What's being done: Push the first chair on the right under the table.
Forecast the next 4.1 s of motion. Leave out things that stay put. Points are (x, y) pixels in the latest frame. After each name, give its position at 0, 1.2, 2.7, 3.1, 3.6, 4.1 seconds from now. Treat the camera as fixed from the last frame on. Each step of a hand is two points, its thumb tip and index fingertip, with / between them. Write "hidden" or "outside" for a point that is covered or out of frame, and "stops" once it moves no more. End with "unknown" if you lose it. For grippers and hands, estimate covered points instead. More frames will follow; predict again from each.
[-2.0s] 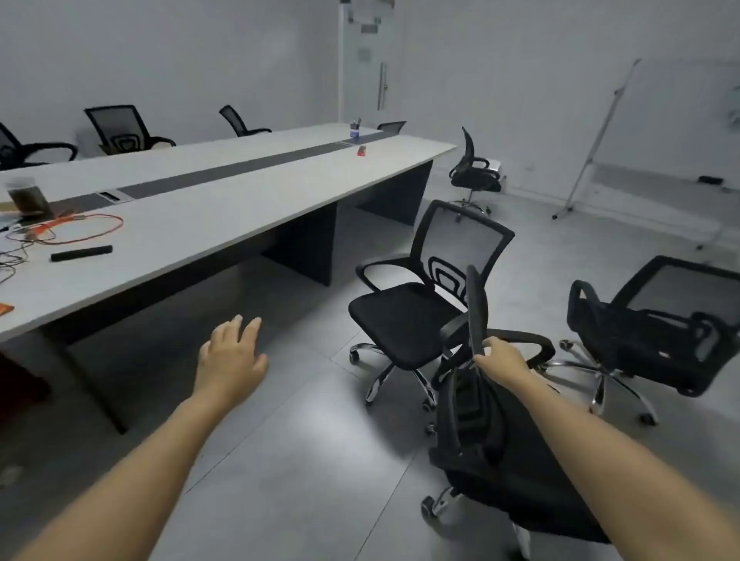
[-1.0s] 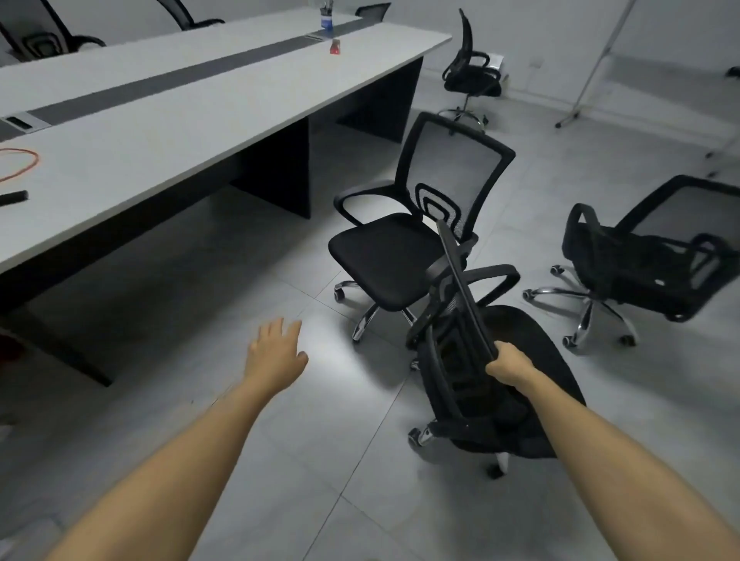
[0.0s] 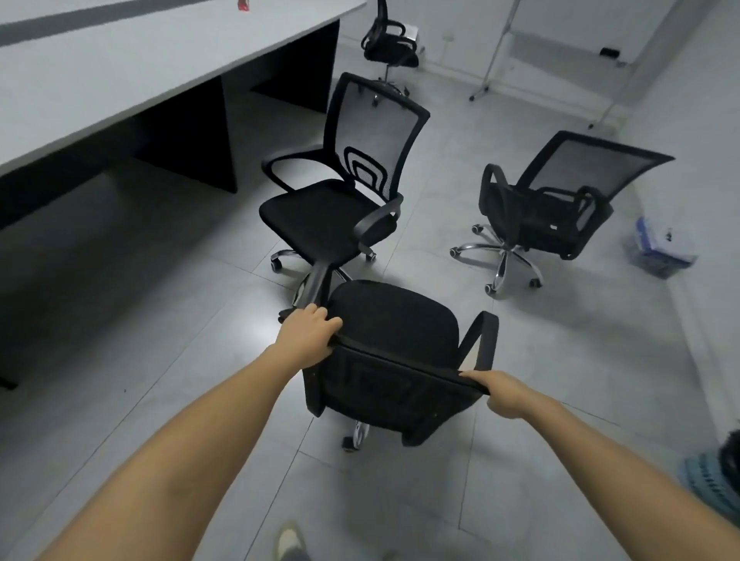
black mesh office chair: (387, 359) (259, 403) (75, 212) (30, 200) (18, 192) (17, 192)
left hand: (331, 339)/(333, 323) (206, 448)/(201, 441) (11, 242)/(21, 242) outside outside outside
right hand: (498, 391)/(453, 376) (352, 325)/(327, 330) (127, 182)/(123, 185) (96, 170)/(94, 170) (77, 157)/(72, 158) (69, 160)/(56, 144)

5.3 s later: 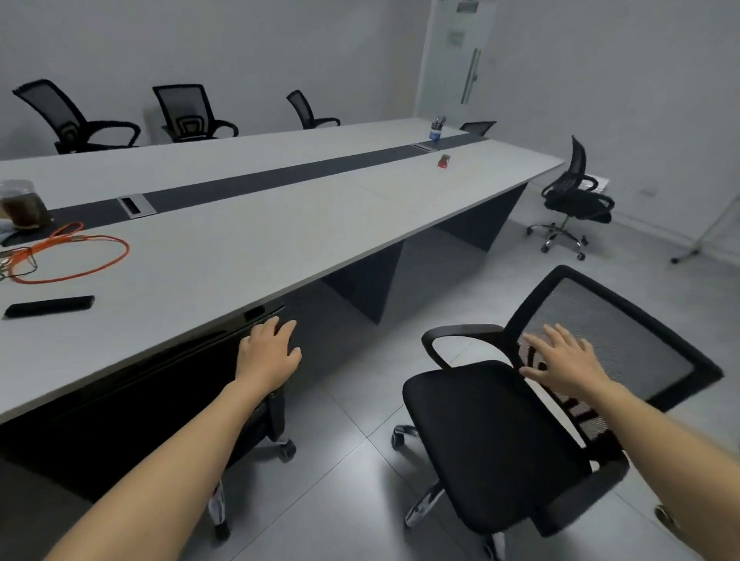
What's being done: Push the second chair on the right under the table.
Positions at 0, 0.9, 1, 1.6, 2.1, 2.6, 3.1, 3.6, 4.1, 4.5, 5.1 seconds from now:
black mesh office chair: (532, 416) (532, 416) (505, 413) (497, 421) (501, 436) (511, 447) (519, 474) (502, 437) (467, 374) (453, 345) (443, 328)
left hand: (297, 344)/(290, 316) (577, 377)/(554, 356) (577, 368)/(554, 350) (607, 353)/(585, 339) (700, 390)/(665, 396) (702, 482)/(681, 459) (658, 534)/(646, 515) (602, 451)/(583, 431) (512, 363)/(508, 364) (483, 325)/(484, 329) (463, 306)/(459, 308)
right hand: (518, 365)/(524, 329) (730, 403)/(728, 380) (720, 383)/(719, 361) (704, 368)/(691, 365) (726, 445)/(711, 434) outside/(720, 400) (727, 440)/(721, 447) (661, 379)/(636, 377) (585, 312)/(568, 319) (540, 281)/(529, 288) (510, 265)/(497, 270)

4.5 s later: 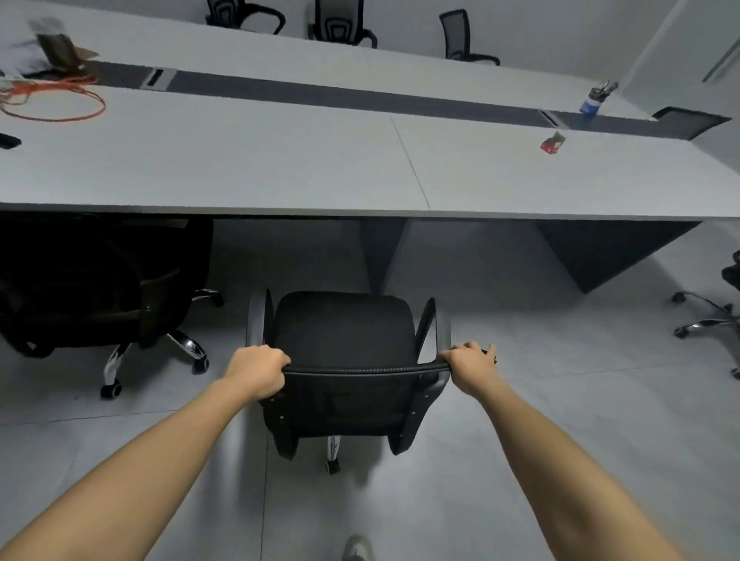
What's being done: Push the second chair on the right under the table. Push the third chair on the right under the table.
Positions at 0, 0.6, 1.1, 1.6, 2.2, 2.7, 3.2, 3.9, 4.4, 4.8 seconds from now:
black mesh office chair: (347, 372) (341, 350) (329, 316) (314, 312) (303, 301) (293, 298) (358, 302) stops
left hand: (265, 371)/(278, 377) (287, 332)/(294, 332) (263, 295)/(274, 296) (247, 264)/(257, 263) (242, 215)/(253, 221) (219, 215)/(233, 220) (322, 209)/(326, 195) (599, 369)/(601, 353) outside outside
right hand: (456, 366)/(438, 366) (448, 318)/(430, 314) (418, 280)/(400, 276) (399, 260)/(382, 260) (378, 233)/(374, 235) (357, 222)/(350, 224) (426, 235)/(426, 213) outside outside unknown

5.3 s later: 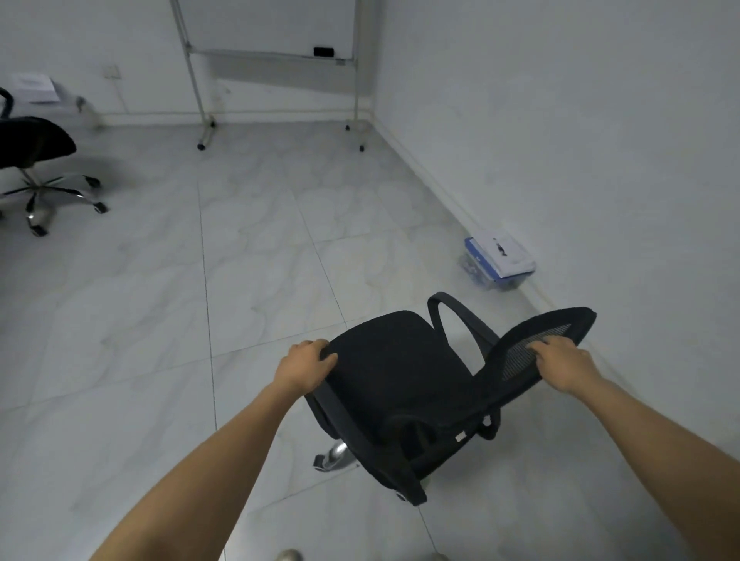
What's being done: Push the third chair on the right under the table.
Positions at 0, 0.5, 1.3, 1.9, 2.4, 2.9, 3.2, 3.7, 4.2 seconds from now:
black mesh office chair with white sticker: (422, 387) (425, 393) (445, 396) (420, 378) (384, 340) (346, 343) (328, 364) (246, 394) (136, 398)
left hand: (333, 352)/(325, 342) (499, 388)/(474, 392) (500, 417)/(490, 429) (465, 389)/(458, 398) (390, 337)/(388, 350) (382, 339)/(377, 357) (360, 379)/(355, 386) (233, 443)/(225, 446) (60, 458)/(53, 463)
right hand: (541, 356)/(527, 343) (558, 339)/(552, 340) (567, 332)/(546, 334) (516, 289)/(497, 299) (467, 262)/(449, 271) (392, 240)/(381, 254) (353, 251)/(339, 265) (268, 272)/(259, 287) (167, 272)/(149, 294)

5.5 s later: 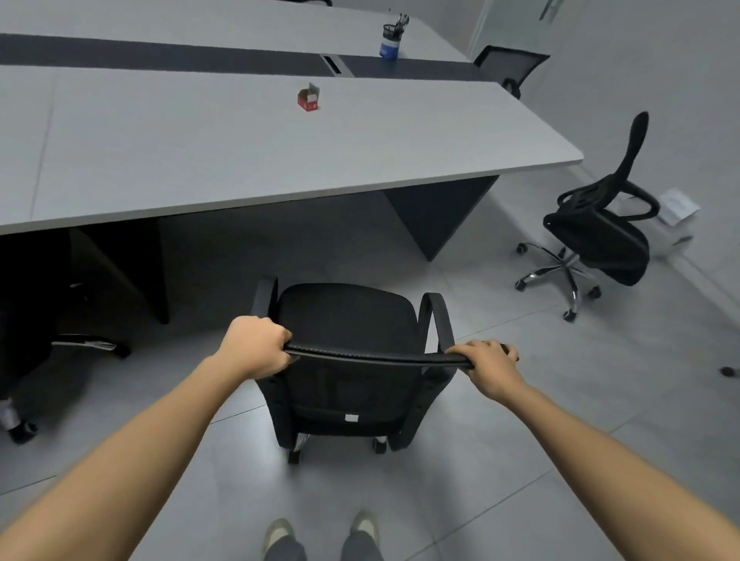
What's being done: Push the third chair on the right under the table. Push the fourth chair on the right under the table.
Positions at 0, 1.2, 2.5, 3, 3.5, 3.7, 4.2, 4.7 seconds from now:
black mesh office chair with white sticker: (350, 364) (247, 309) (262, 283) stops
left hand: (291, 343)/(274, 348) (118, 238)/(119, 236) (188, 155)/(189, 142) (421, 157)/(423, 142) (569, 180)/(563, 162) (585, 148)/(579, 130) (617, 146)/(614, 130) (636, 119)/(627, 108)
right hand: (468, 360)/(443, 351) (292, 226)/(286, 225) (353, 188)/(358, 153) (573, 254)/(595, 220) (710, 264)/(731, 234) (719, 231)/(738, 203) outside (714, 168)/(715, 166)

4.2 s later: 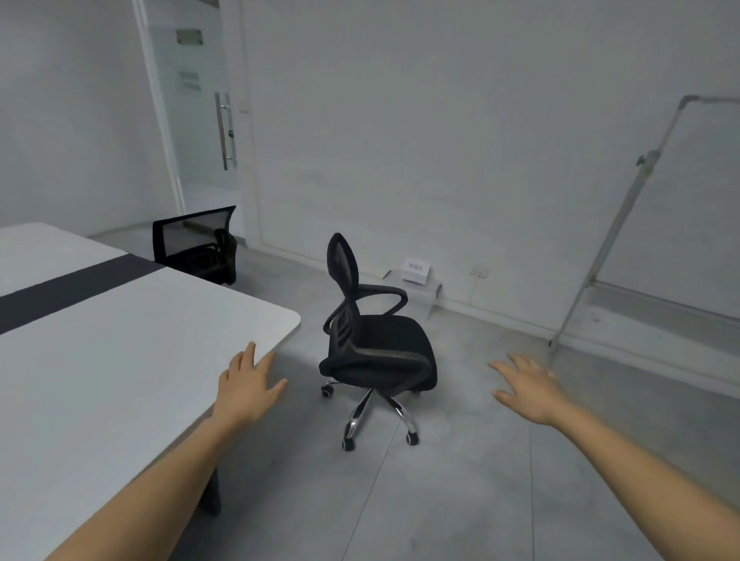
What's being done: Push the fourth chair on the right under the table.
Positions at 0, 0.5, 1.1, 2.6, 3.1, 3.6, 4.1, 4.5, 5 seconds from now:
black mesh office chair: (376, 347) (376, 347) (370, 334) (401, 425) (355, 505) outside outside outside outside
left hand: (283, 374)/(270, 345) (305, 290)/(291, 279) (269, 275)/(256, 269) (431, 390)/(421, 403) (412, 500)/(399, 519) outside outside outside outside
right hand: (491, 386)/(487, 356) (409, 300)/(409, 292) (322, 271)/(334, 274) (512, 367)/(492, 375) (472, 401)/(452, 419) (414, 444)/(387, 472) (304, 480)/(271, 516) (228, 489)/(191, 525) (216, 469)/(177, 504)

